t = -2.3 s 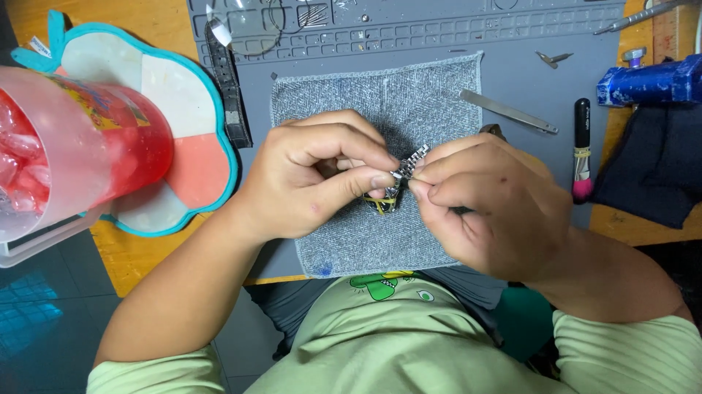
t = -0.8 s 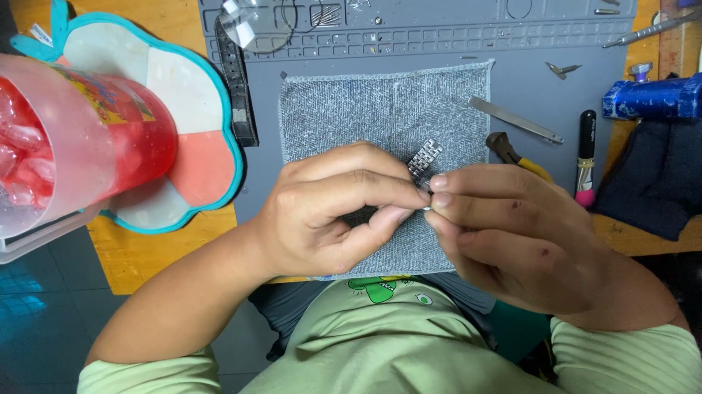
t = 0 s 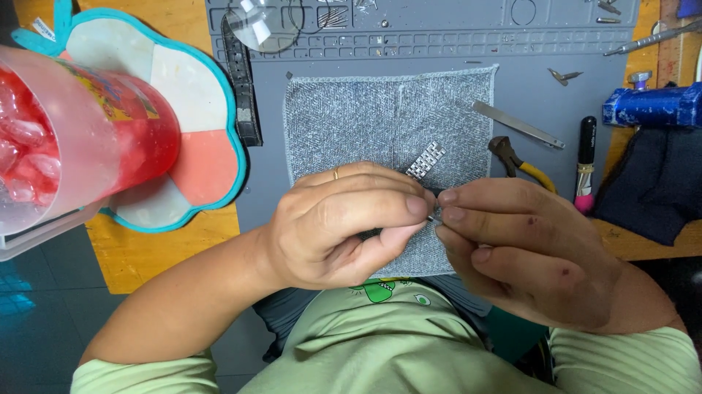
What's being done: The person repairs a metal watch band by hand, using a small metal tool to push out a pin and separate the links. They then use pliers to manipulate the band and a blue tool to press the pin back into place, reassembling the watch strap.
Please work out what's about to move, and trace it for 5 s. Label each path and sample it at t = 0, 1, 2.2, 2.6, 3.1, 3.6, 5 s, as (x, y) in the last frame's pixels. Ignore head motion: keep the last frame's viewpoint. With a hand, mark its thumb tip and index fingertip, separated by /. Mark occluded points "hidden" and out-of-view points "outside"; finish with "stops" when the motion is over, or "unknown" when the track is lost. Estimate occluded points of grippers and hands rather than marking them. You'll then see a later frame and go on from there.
metal link wristwatch with yellow rubber band: (419, 171) (412, 193) (430, 195) (423, 204) stops
left hand: (417, 218)/(416, 206) (422, 214)/(410, 179) (437, 244)/(425, 180) (440, 242)/(431, 185) (438, 245)/(431, 190) (436, 243)/(436, 184) (420, 229)/(437, 185)
right hand: (443, 247)/(484, 257) (444, 250)/(435, 194) (445, 207)/(452, 193) (442, 210)/(444, 205) (450, 222)/(448, 205) stops

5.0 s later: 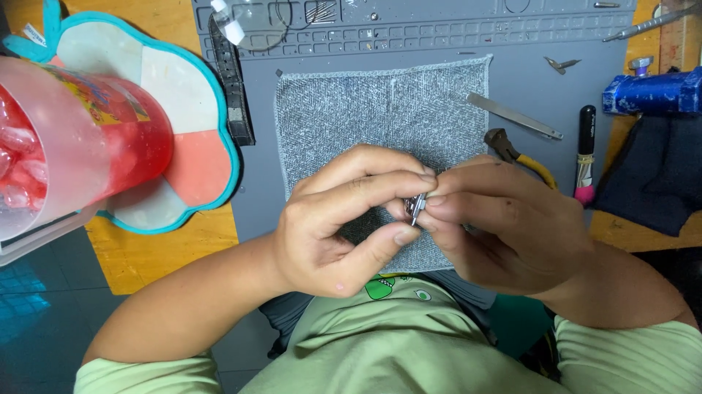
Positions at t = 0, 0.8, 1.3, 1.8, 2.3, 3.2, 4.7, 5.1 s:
metal link wristwatch with yellow rubber band: (415, 206) (416, 222) (417, 229) (429, 208) (413, 202) (361, 233) (357, 207) (355, 208)
blue hexagonal metal tool: (654, 93) (654, 93) (654, 93) (654, 93) (654, 93) (654, 93) (445, 152) (400, 154)
left hand: (410, 228)/(426, 183) (409, 247)/(425, 202) (410, 250)/(427, 209) (426, 239)/(427, 188) (420, 231)/(419, 182) (384, 154)/(394, 135) (369, 147)/(368, 147) (368, 147)/(360, 152)
right hand: (439, 218)/(437, 205) (435, 232)/(439, 227) (436, 237)/(443, 228) (457, 225)/(457, 214) (443, 213)/(435, 208) (420, 143)/(416, 140) (457, 153)/(474, 111) (434, 153)/(444, 107)

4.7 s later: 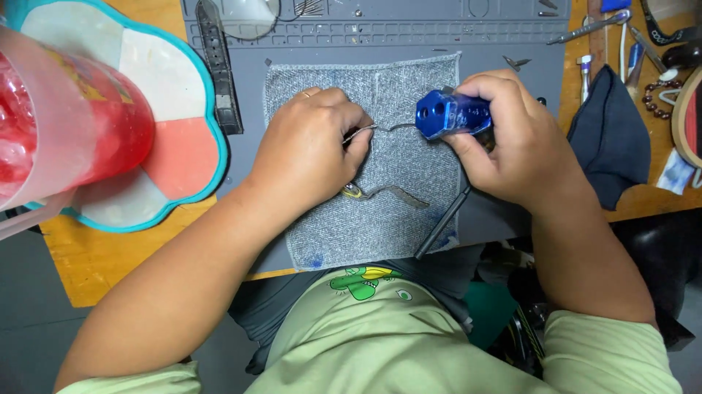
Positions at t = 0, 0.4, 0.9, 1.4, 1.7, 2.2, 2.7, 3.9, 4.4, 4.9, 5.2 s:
blue hexagonal metal tool: (453, 114) (421, 116) (400, 123) (397, 123) (395, 126) (394, 124) (417, 131) (393, 125) (396, 124) (411, 137) (410, 134)
left hand: (364, 132)/(362, 132) (362, 132)/(354, 137) (362, 133)/(350, 138) stops
right hand: (446, 132)/(460, 93) (427, 131)/(436, 88) (407, 141)/(414, 99) (406, 138)/(414, 101) (405, 141)/(413, 103) (407, 137)/(415, 102) (420, 134)/(427, 103) (413, 138)/(421, 111) (416, 138)/(424, 110) (412, 137)/(416, 111) (420, 139)/(426, 116)

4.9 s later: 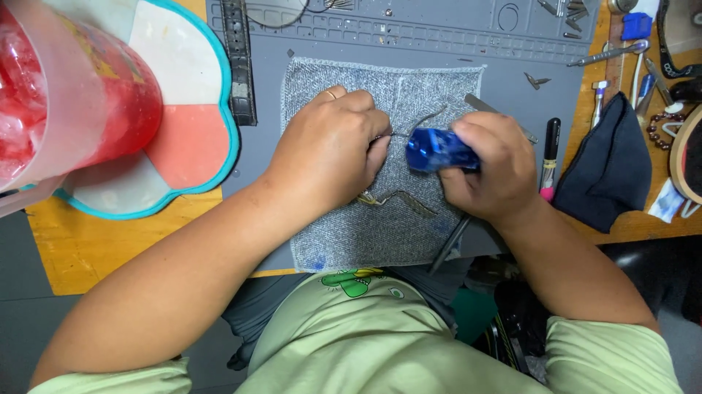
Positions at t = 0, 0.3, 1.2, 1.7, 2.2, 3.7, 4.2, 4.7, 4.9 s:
metal link wristwatch with yellow rubber band: (370, 199) (373, 198) (371, 198) (371, 200) (371, 206) (391, 155) (376, 180) (402, 147) (429, 140)
blue hexagonal metal tool: (443, 150) (443, 147) (449, 137) (435, 133) (561, 116) (570, 121) stops
left hand: (385, 142)/(373, 146) (385, 141)/(373, 147) (384, 143)/(371, 147) (384, 140)/(374, 146) (402, 125)/(400, 122) (388, 85)/(400, 58) (368, 76)/(387, 40) (288, 2)/(340, 8) (367, 47)/(396, 64)
right hand: (436, 148)/(445, 123) (444, 150)/(457, 129) (454, 143)/(463, 109) (443, 143)/(446, 112) (559, 134)/(580, 91) outside (374, 213)/(380, 192) (478, 213)/(444, 177) (506, 197)/(483, 170)

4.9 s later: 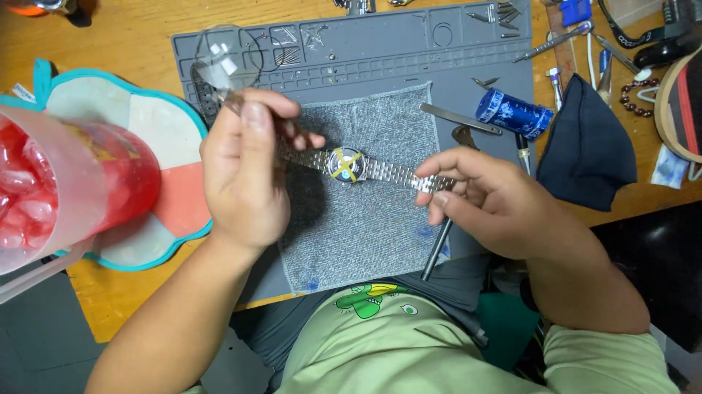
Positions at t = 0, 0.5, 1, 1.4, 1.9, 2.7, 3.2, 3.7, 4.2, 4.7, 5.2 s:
metal link wristwatch with yellow rubber band: (347, 164) (373, 185) (380, 186) (373, 183) (374, 186) (375, 189) (359, 177) (340, 174) (353, 170) (362, 175) (359, 178)
black-handled brush with pink tip: (523, 155) (523, 155) (528, 158) (635, 138) (480, 183) (475, 168) (480, 123) stops
left hand: (253, 112)/(293, 115) (388, 223)/(409, 181) (389, 201)/(383, 210) (378, 188)/(370, 203) (375, 186)/(376, 196) (377, 194)/(377, 202) (365, 182)/(368, 191) (362, 197)/(341, 209) (375, 195)/(360, 201) (373, 185)/(373, 188) (374, 196)/(375, 157)
right hand: (440, 198)/(420, 178) (411, 207)/(398, 190) (534, 162)/(553, 154) (608, 159)/(624, 140) (452, 194)/(471, 166) (466, 171)/(466, 149) (377, 200)/(371, 140) (354, 196)/(351, 193) (394, 178)/(371, 180) (402, 162)/(394, 150) (406, 160)/(400, 154)

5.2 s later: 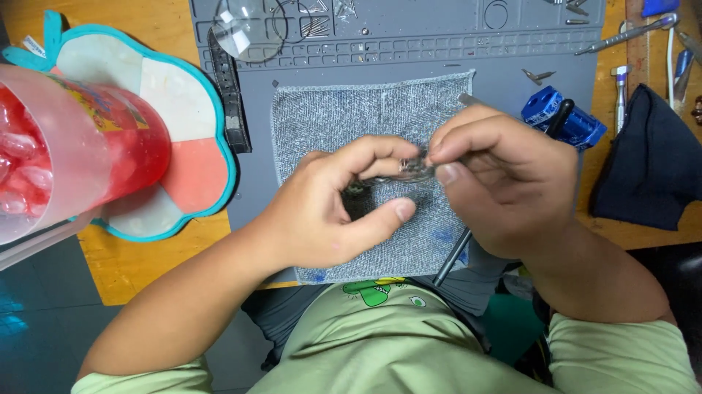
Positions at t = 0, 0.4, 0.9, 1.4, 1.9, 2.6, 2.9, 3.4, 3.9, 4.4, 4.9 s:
metal link wristwatch with yellow rubber band: (386, 177) (397, 177) (411, 197) (412, 199) (411, 199) (423, 180) (384, 159) (335, 147) (388, 160) (407, 158) (417, 174)
left hand: (402, 200)/(408, 154) (381, 163)/(382, 149) (418, 216)/(402, 198) (420, 213)/(416, 185) (424, 219)/(411, 186) (423, 242)/(425, 222) (394, 241)/(431, 228) (401, 220)/(413, 221) (412, 214)/(410, 187) (411, 216)/(422, 182) (407, 206)/(418, 179)
right hand: (445, 163)/(438, 155) (487, 190)/(493, 174) (431, 202)/(446, 174) (430, 199)/(438, 173) (429, 194)/(435, 165) (449, 225)/(454, 216) (460, 236)/(441, 218) (452, 244)/(430, 223) (441, 220)/(464, 192) (421, 206)/(463, 171) (416, 193)/(448, 155)

